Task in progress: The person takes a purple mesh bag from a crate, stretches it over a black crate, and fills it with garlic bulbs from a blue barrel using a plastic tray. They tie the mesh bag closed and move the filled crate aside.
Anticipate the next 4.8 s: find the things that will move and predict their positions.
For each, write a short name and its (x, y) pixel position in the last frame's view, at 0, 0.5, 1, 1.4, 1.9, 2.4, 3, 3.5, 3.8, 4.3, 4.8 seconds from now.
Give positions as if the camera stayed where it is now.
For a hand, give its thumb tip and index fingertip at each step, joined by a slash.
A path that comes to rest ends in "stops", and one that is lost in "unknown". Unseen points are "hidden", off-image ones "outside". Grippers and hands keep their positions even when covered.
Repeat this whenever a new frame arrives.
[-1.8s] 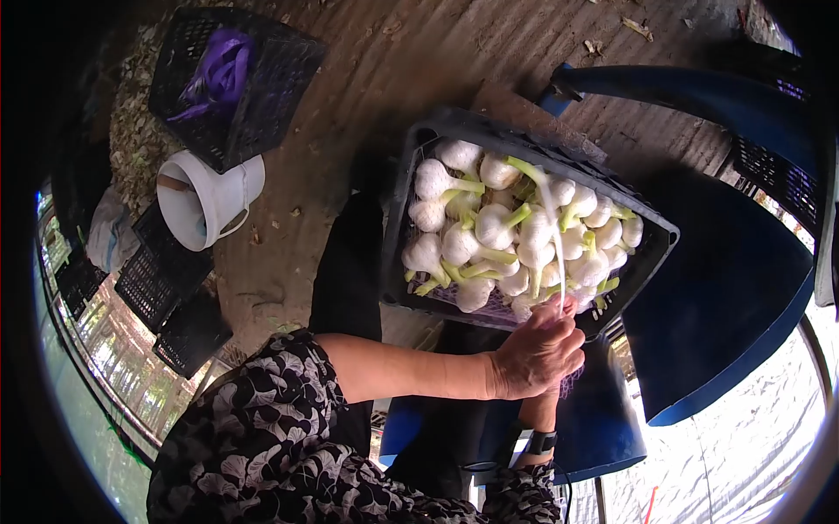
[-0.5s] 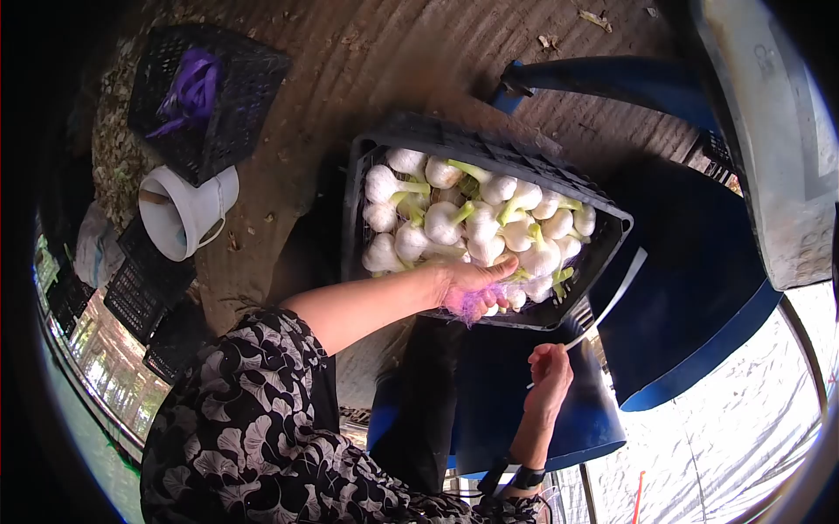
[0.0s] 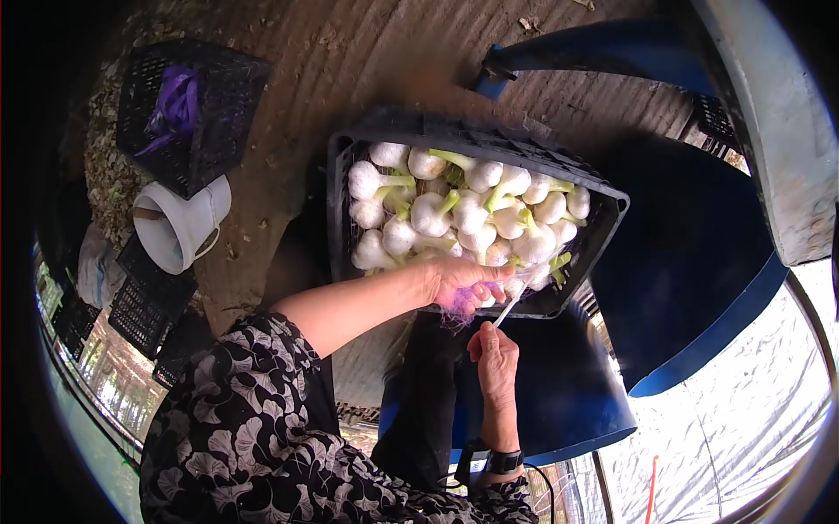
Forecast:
white tie strip: (506, 312) (497, 322) (498, 316) (501, 324) (510, 290) (499, 279) (450, 265) (470, 282) (487, 299) (485, 287) (445, 296)
left hand: (510, 278)/(503, 297) (503, 280)/(500, 294) (501, 284)/(499, 300) (502, 281)/(502, 297) (499, 281)/(497, 296) (504, 292)/(496, 305) (489, 273)/(500, 288) (491, 273)/(500, 286) (493, 284)/(493, 292) (484, 303)/(481, 290) (477, 284)/(485, 292)
right hand: (489, 320)/(472, 348) (488, 358)/(480, 384) (506, 346)/(499, 367) (514, 354)/(506, 372) (558, 261)/(549, 280) (516, 249)/(511, 273) (408, 321)/(401, 300) (451, 275)/(436, 264) (485, 314)/(479, 327) (454, 315)/(458, 335) (439, 303)/(429, 293)

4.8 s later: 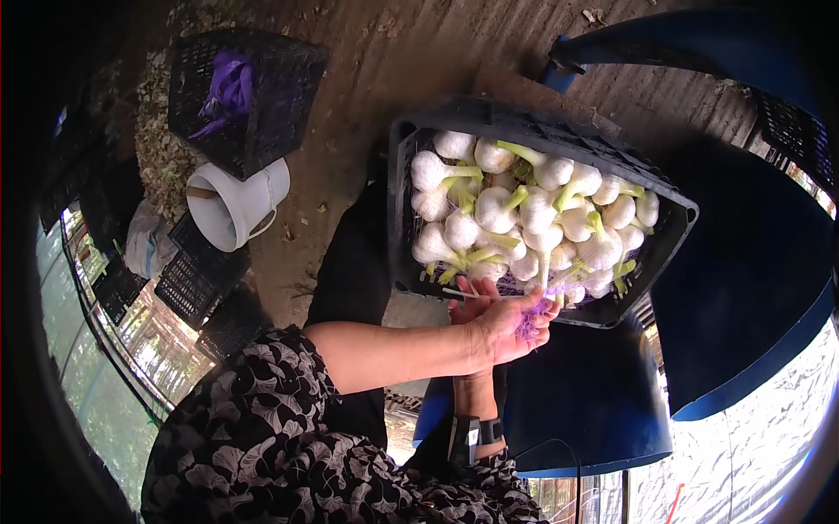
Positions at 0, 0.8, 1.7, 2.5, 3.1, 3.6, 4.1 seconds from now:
white tie strip: (505, 296) (547, 293) (552, 292) (546, 301) (549, 298) (550, 304) (549, 310)
left hand: (539, 287)/(546, 296) (542, 289)/(546, 306) (536, 296)/(543, 308) (530, 293)/(531, 297) (530, 299)/(534, 300) (526, 294)/(524, 297) (526, 295)/(528, 290)
right hand: (497, 303)/(488, 292) (509, 320)/(497, 298) (502, 310)/(500, 298) (533, 318)/(536, 312) (532, 311)/(535, 304) (554, 279)/(559, 287) (553, 307)/(552, 311)

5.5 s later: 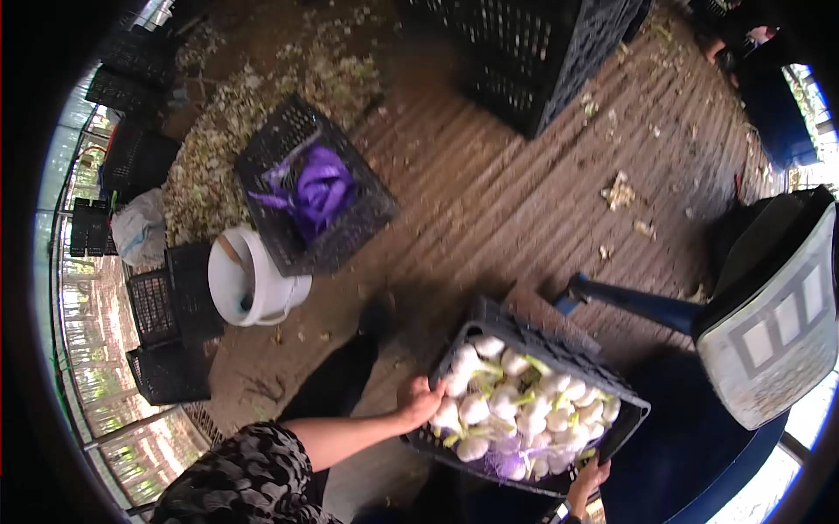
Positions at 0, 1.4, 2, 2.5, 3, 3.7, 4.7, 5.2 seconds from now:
black plastic crate holding garlic: (527, 403) (397, 94) (417, 123) (426, 135) (438, 127) stops
purple mesh bag of garlic: (524, 413) (405, 99) (414, 122) (424, 130) (400, 116) (400, 116) (400, 116) (416, 114)
white plastic bucket: (254, 276) (254, 276) (254, 276) (254, 276) (226, 253) (257, 281) (222, 367) (222, 367)
black crate of spare purple mesh bags: (315, 186) (315, 186) (315, 186) (315, 186) (315, 186) (314, 186) (241, 283) (244, 282)
left hand: (442, 380)/(430, 389) (314, 17)/(304, 31) (362, 77)/(355, 83) (327, 64)/(324, 66) (240, 215)/(225, 204) (252, 312)/(259, 313) (234, 396)/(248, 398) (288, 339)/(294, 340)
right hand: (598, 452)/(600, 453) (506, 238)/(516, 240) (476, 161)/(480, 168) (494, 150)/(500, 165) (428, 173)/(443, 183) (338, 221)/(341, 216) (260, 294)/(268, 292) (463, 219)/(477, 208)

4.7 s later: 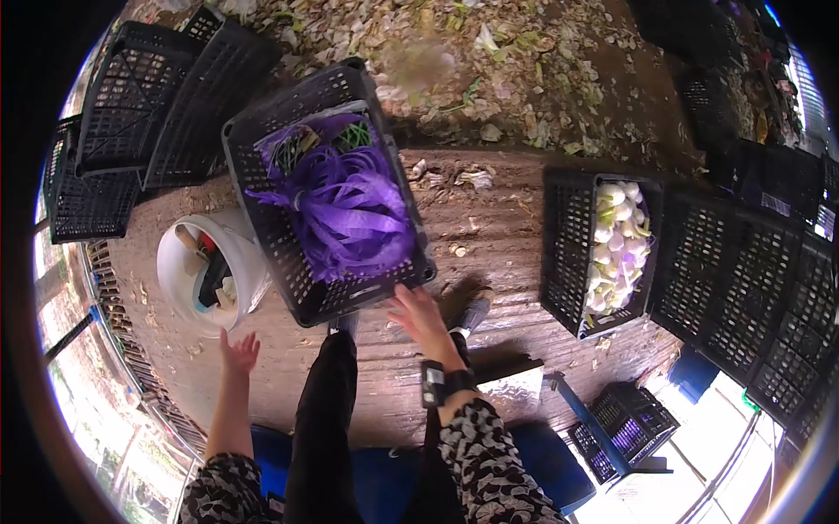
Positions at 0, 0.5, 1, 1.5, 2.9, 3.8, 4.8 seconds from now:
empty black plastic crate: (131, 96) (131, 96) (131, 96) (131, 96) (131, 96) (131, 96) (117, 83)
left hand: (224, 329)/(240, 333) (430, 365)/(429, 363) (439, 361)/(438, 359) (443, 354)/(442, 353) (369, 395)/(372, 368) (99, 431)/(96, 422) unknown
right hand: (410, 288)/(410, 282) (569, 330)/(576, 325) (563, 330)/(573, 330) (566, 326)/(566, 326) (517, 437)/(512, 442) (344, 505)/(339, 498) outside

